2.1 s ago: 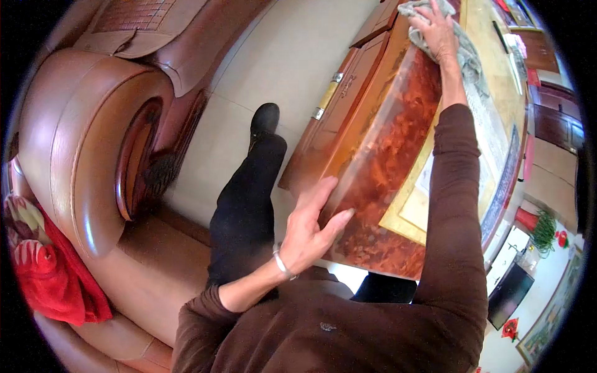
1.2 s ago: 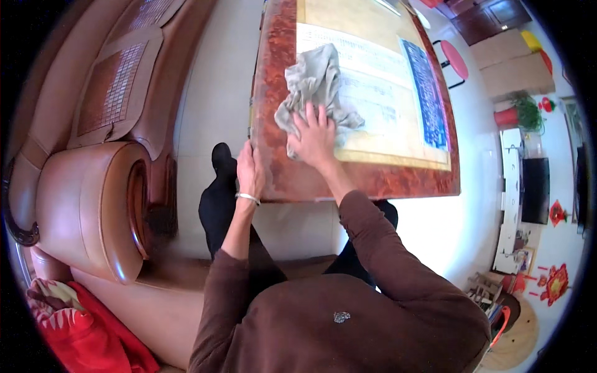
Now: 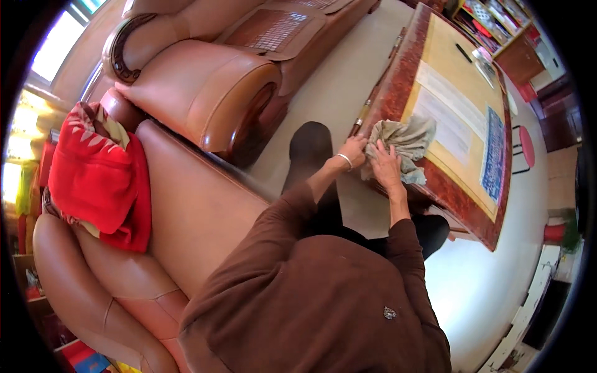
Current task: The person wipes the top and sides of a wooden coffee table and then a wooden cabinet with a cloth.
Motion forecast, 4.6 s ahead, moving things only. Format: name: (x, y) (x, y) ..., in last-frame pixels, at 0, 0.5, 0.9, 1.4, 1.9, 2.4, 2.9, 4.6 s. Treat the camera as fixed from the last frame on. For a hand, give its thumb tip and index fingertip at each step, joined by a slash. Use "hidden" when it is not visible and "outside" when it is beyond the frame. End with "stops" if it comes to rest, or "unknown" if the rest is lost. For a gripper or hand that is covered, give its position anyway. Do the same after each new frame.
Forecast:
grey cleaning cloth: (403, 145) (409, 149) (398, 127) (421, 97) (422, 102) (418, 105) (414, 112) (443, 103)
left hand: (361, 150)/(366, 143) (280, 191)/(269, 181) (263, 213)/(257, 211) (264, 232)/(260, 232) (308, 83)/(313, 71) (321, 55)/(311, 38) (310, 63)/(302, 42) (419, 52)/(416, 41)
right hand: (369, 160)/(370, 144) (374, 160)/(376, 143) (366, 116)/(371, 102) (403, 79)/(411, 66) (403, 99)/(409, 86) (396, 104)/(403, 92) (384, 103)/(393, 92) (436, 89)/(449, 107)

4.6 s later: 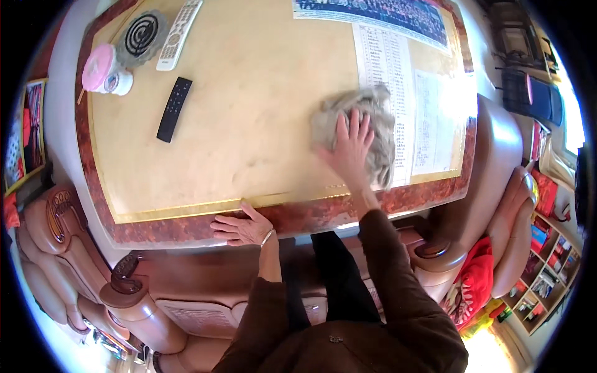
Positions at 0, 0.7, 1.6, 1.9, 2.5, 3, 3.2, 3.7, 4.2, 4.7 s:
grey cleaning cloth: (356, 131) (367, 49) (323, 148) (291, 64) (291, 95) (292, 96) (292, 95) (286, 98) (285, 80) (268, 102)
black remote control: (173, 109) (173, 109) (173, 109) (173, 109) (173, 109) (178, 46) (182, 28) (165, 53) stops
right hand: (316, 144)/(342, 114) (328, 42)/(345, 25) (287, 180)/(296, 151) (246, 77)/(266, 46) (272, 124)/(287, 100) (273, 131)/(288, 107) (273, 132)/(287, 109) (267, 131)/(282, 108) (254, 103)/(274, 74) (226, 118)/(234, 94)

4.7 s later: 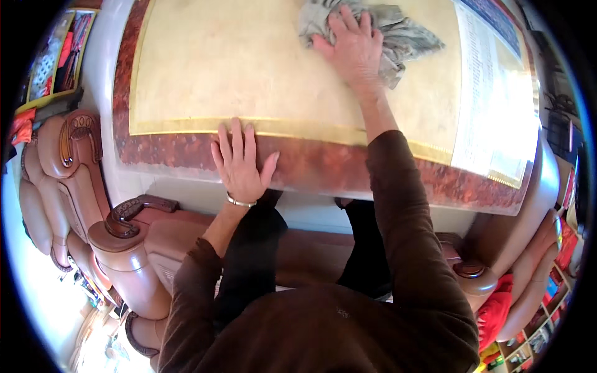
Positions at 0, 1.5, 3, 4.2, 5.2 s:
grey cleaning cloth: (368, 35) (375, 35) (351, 102) (357, 111) (244, 87)
left hand: (273, 150)/(249, 123) (351, 24)/(350, 8) (340, 80)/(341, 64) (362, 86)/(360, 67) (240, 73)/(221, 55)
right hand: (315, 39)/(332, 17) (365, 37)/(359, 19) (373, 204)/(388, 194) (360, 196)/(371, 189) (368, 183)/(376, 175)

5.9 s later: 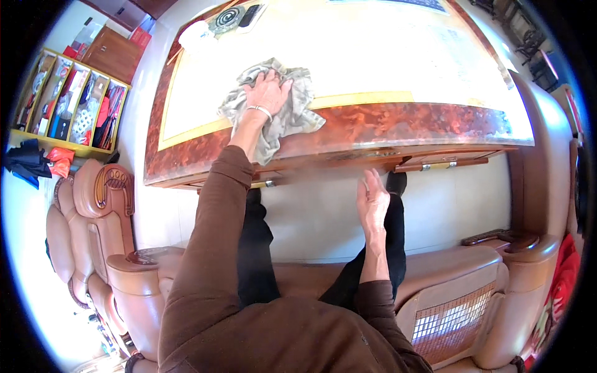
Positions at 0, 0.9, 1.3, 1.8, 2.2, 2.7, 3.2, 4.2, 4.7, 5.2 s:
grey cleaning cloth: (271, 106) (281, 118) (299, 96) (294, 90) (196, 148) (184, 144) (344, 79) (284, 131) (188, 152) (244, 99)
left hand: (290, 83)/(276, 79) (304, 106)/(292, 100) (324, 89)/(310, 88) (309, 76)/(298, 66) (193, 135)/(183, 131) (188, 118)/(181, 122) (375, 69)/(363, 63) (309, 136)/(295, 117) (186, 134)/(176, 135) (274, 80)/(264, 71)
right hand: (363, 181)/(366, 171) (361, 188)/(366, 178) (366, 182)/(372, 172) (376, 186)/(381, 177) (379, 184)/(384, 173) (353, 193)/(357, 182) (363, 191)/(370, 180) (377, 186)/(380, 178) (377, 129)/(390, 108) (364, 131)/(381, 111)

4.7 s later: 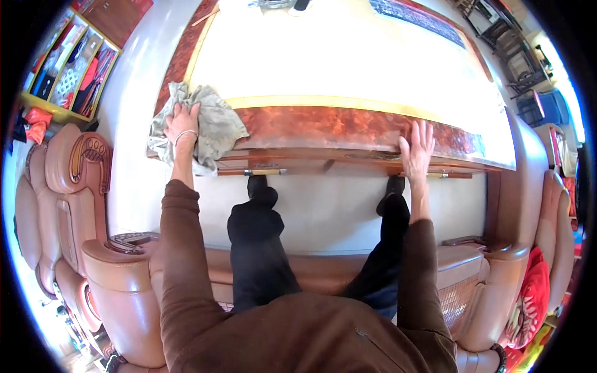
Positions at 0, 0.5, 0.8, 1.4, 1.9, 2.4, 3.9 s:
grey cleaning cloth: (196, 126) (275, 80) (381, 84) (265, 65) (196, 112) (369, 89) (217, 103)
left hand: (198, 105)/(183, 105) (311, 69)/(299, 58) (419, 95)/(410, 83) (271, 48)/(261, 37) (210, 98)/(199, 93) (401, 97)/(393, 86) (234, 185)/(222, 168)
right hand: (402, 137)/(415, 121) (390, 136)/(406, 122) (389, 142)/(404, 128) (406, 150)/(414, 133) (398, 144)/(405, 128) (396, 144)/(404, 130) (395, 218)/(406, 207)

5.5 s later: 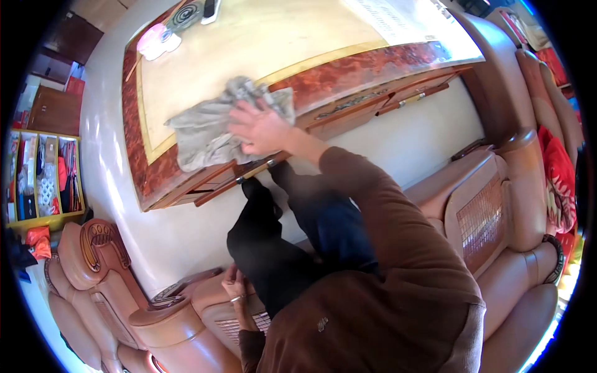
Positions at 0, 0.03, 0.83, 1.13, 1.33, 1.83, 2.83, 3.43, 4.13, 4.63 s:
grey cleaning cloth: (231, 123) (240, 117) (356, 66) (267, 74) (197, 132) (214, 131) (238, 63) (175, 139) (183, 174) (298, 108)
left hand: (241, 268)/(236, 260) (238, 269)/(233, 261) (254, 274)/(250, 266) (263, 269)/(255, 263) (261, 267)/(254, 263) (251, 264)/(249, 265) (271, 269)/(265, 260) (276, 265)/(273, 258) (263, 260)/(260, 259) (251, 253)/(247, 252)
right hand: (245, 145)/(233, 128) (258, 138)/(245, 120) (367, 43)/(388, 35) (245, 60)/(248, 41) (171, 141)/(167, 111) (215, 119)/(208, 101) (207, 61)/(205, 48) (144, 163)/(137, 148) (189, 185)/(164, 179) (308, 117)/(280, 94)

